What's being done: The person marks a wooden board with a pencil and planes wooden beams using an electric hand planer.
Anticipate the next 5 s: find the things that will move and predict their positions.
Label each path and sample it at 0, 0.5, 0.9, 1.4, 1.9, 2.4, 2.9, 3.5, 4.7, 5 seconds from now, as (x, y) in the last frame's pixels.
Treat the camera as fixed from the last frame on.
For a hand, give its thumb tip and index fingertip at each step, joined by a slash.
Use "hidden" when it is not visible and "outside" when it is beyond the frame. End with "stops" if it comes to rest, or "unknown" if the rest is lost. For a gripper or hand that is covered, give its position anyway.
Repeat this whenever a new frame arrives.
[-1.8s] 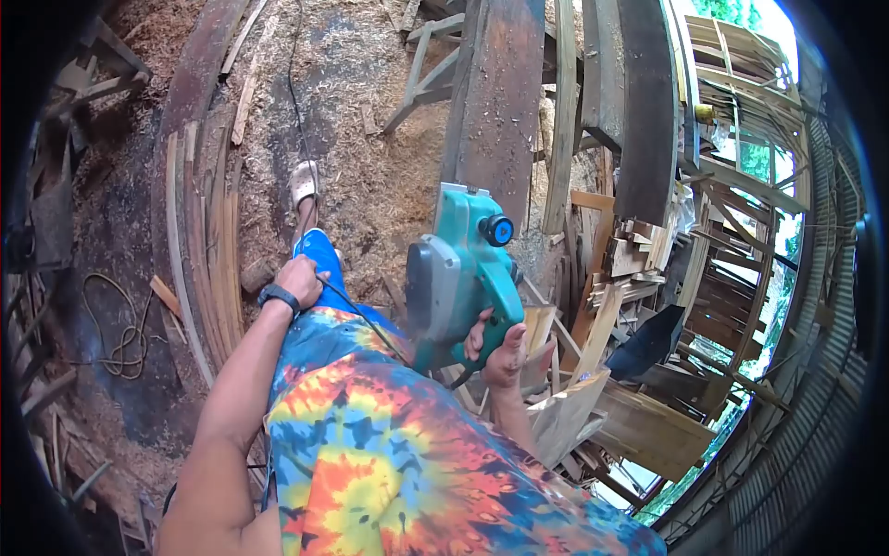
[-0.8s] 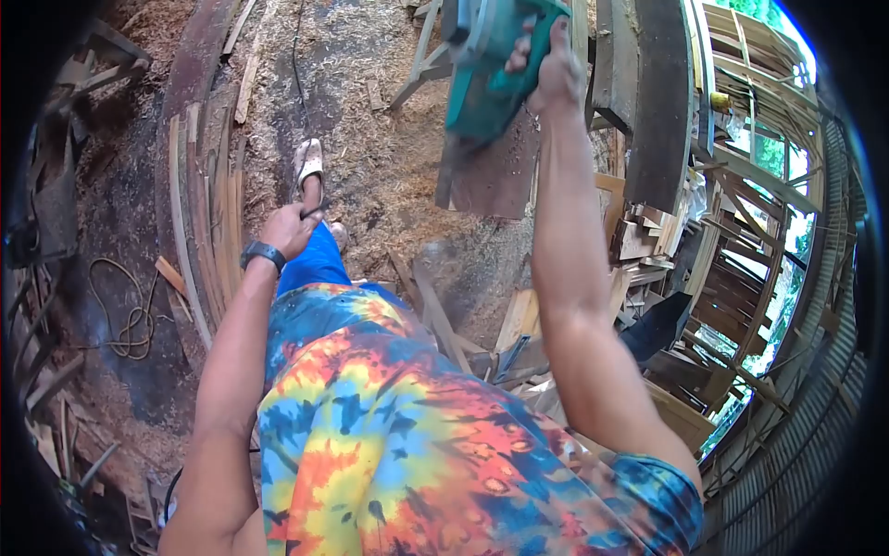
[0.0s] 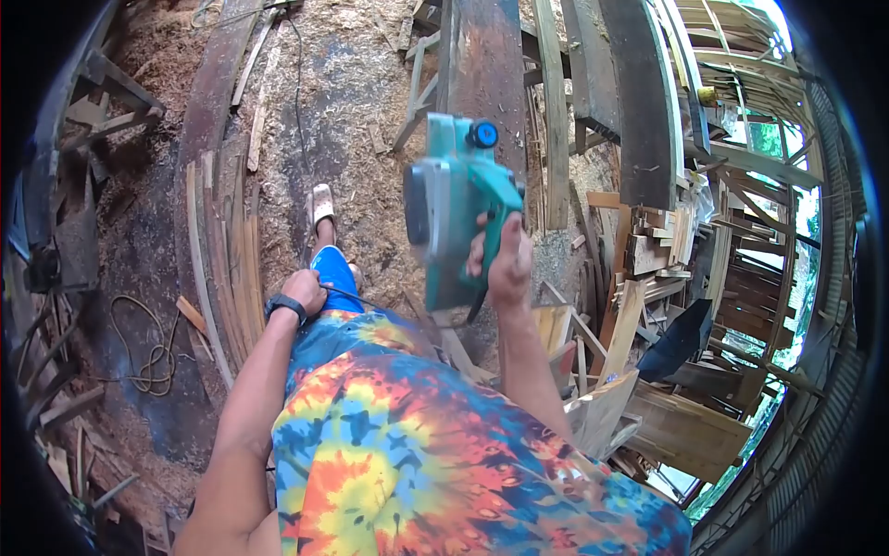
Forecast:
teal electric hand planer: (460, 215) (468, 118) (477, 265) (479, 110) (482, 140) (479, 241) (468, 59) (472, 268) (433, 255) (434, 273)
black power cord: (361, 299) (317, 252) (346, 312) (295, 258) (293, 272) (347, 300) (357, 190) (378, 320) (356, 299) (382, 324)
left hand: (325, 285)/(316, 286) (310, 259)/(297, 259) (312, 298)/(303, 295) (295, 262)/(282, 263) (288, 277)/(276, 280) (305, 278)/(303, 277) (294, 245)/(285, 256) (325, 282)/(317, 280) (327, 295)/(322, 294) (330, 289)/(325, 287)
right hand: (522, 215)/(480, 221) (516, 79)/(482, 103) (499, 300)/(467, 300) (507, 90)/(477, 119) (509, 129)/(479, 149) (501, 276)/(470, 281) (498, 17)/(471, 46) (495, 310)/(464, 307) (519, 274)/(478, 269) (515, 309)/(474, 298)

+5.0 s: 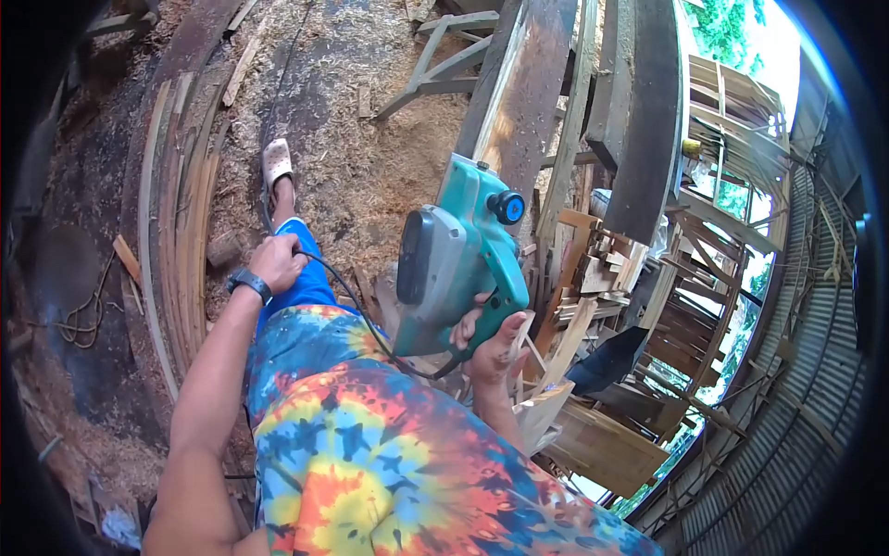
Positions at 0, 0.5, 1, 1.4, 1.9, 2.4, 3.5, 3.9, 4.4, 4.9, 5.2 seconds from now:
teal electric hand planer: (460, 264) (511, 117) (536, 36) (470, 241) (485, 196) (541, 3) (519, 108) outside (504, 149) (479, 227) (515, 118)
black power cord: (358, 306) (363, 204) (376, 133) (353, 277) (356, 260) (401, 106) (386, 203) (445, 65) (355, 230) (367, 269) (385, 212)
left hand: (302, 255)/(295, 251) (303, 199)/(293, 200) (316, 163)/(304, 169) (311, 245)/(304, 242) (307, 232)/(296, 228) (339, 155)/(325, 155) (333, 184)/(317, 182) (369, 121)/(347, 126) (297, 205)/(285, 207) (326, 228)/(315, 224) (328, 188)/(315, 187)
right hand: (533, 316)/(481, 296) (601, 118)/(543, 116) (613, 22)/(566, 23) (546, 284)/(494, 269) (562, 235)/(505, 227) outside (592, 121)/(537, 123) outside (577, 169)/(524, 169) (542, 284)/(488, 270) (590, 138)/(534, 138)

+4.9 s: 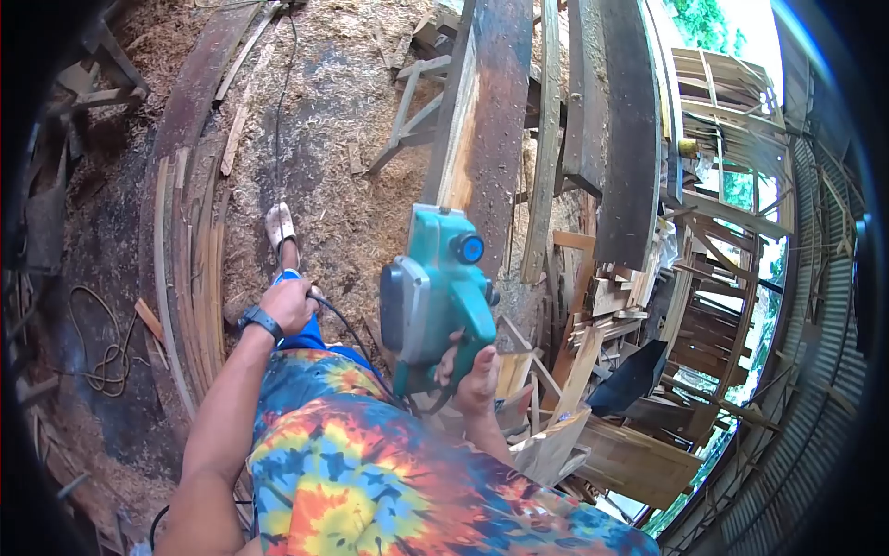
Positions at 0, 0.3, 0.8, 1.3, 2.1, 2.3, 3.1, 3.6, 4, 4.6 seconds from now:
teal electric hand planer: (438, 299) (457, 189) (501, 55) (464, 154) (431, 296) (437, 240) (495, 14) (452, 187) (459, 180) outside
black power cord: (354, 336) (363, 284) (366, 153) (357, 276) (355, 345) (362, 327) (404, 114) (350, 267) (380, 275) (419, 70)
left hand: (314, 304)/(305, 299) (310, 269)/(300, 267) (334, 205)/(322, 205) (304, 281)/(297, 280) (301, 302)/(299, 294) (296, 282)/(295, 276) (337, 179)/(328, 180) (292, 232)/(290, 228) (323, 238)/(320, 232) (339, 131)/(331, 130)
right hand: (497, 349)/(455, 334) (532, 197)/(481, 204) outside/(516, 2) (549, 116)/(493, 130) (504, 334)/(456, 320) (518, 265)/(468, 262) outside (528, 203)/(477, 210) (527, 188)/(478, 198) outside

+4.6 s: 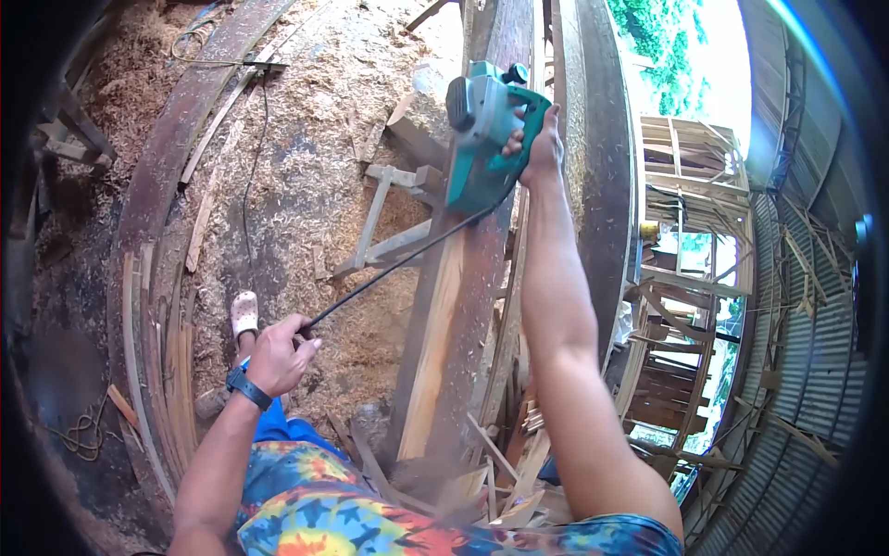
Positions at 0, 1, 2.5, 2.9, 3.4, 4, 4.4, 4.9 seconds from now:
teal electric hand planer: (492, 132) (506, 175) (474, 468) (473, 492) (472, 477) (491, 423) (484, 469) (492, 453)
black power cord: (396, 264) (402, 289) (273, 449) (282, 467) hidden hidden hidden hidden
left hand: (317, 342)/(308, 333) (316, 330)/(307, 328) (244, 431)/(227, 420) (278, 462)/(267, 456) (282, 461)/(271, 449) (290, 457)/(276, 451) (273, 469)/(267, 459) (278, 443)/(274, 436)
right hand: (557, 110)/(520, 119) (546, 165)/(544, 160) (493, 492)/(468, 490) (475, 528)/(459, 513) (489, 513)/(465, 506) (518, 438)/(488, 427) (495, 504)/(468, 489) (501, 494)/(480, 478)

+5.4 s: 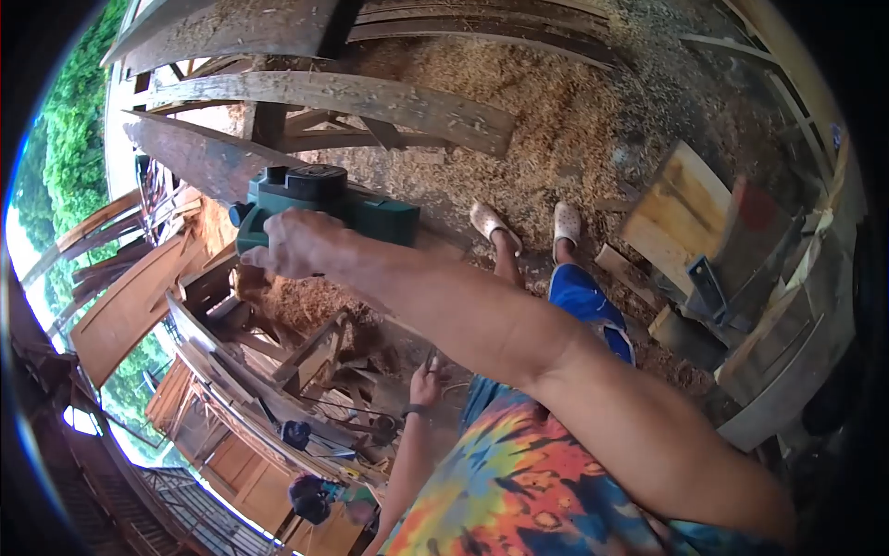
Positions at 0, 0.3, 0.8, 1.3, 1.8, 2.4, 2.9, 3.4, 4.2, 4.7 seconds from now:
teal electric hand planer: (317, 208) (442, 273) (435, 272) (301, 200) (479, 290) (367, 236) (289, 199) (506, 302) (304, 205) (390, 243)
black power cord: (432, 356) (433, 354) (434, 351) (415, 350) (450, 367) hidden hidden hidden hidden hidden
left hand: (435, 358)/(444, 360) (445, 370)/(448, 371) (433, 356)/(441, 346) (420, 356)/(430, 357) (441, 368)/(451, 362) (426, 351)/(430, 342) (419, 359)/(424, 349) (450, 366)/(454, 356) (411, 361)/(416, 351) (427, 375)/(432, 369)
right hand: (255, 257)/(289, 247) (411, 350)/(438, 322) (430, 363)/(454, 324) (235, 243)/(272, 235) (475, 379)/(490, 334) (340, 309)/(375, 281) (227, 241)/(261, 235) (513, 405)/(522, 352) (240, 250)/(277, 243) (328, 302)/(361, 285)

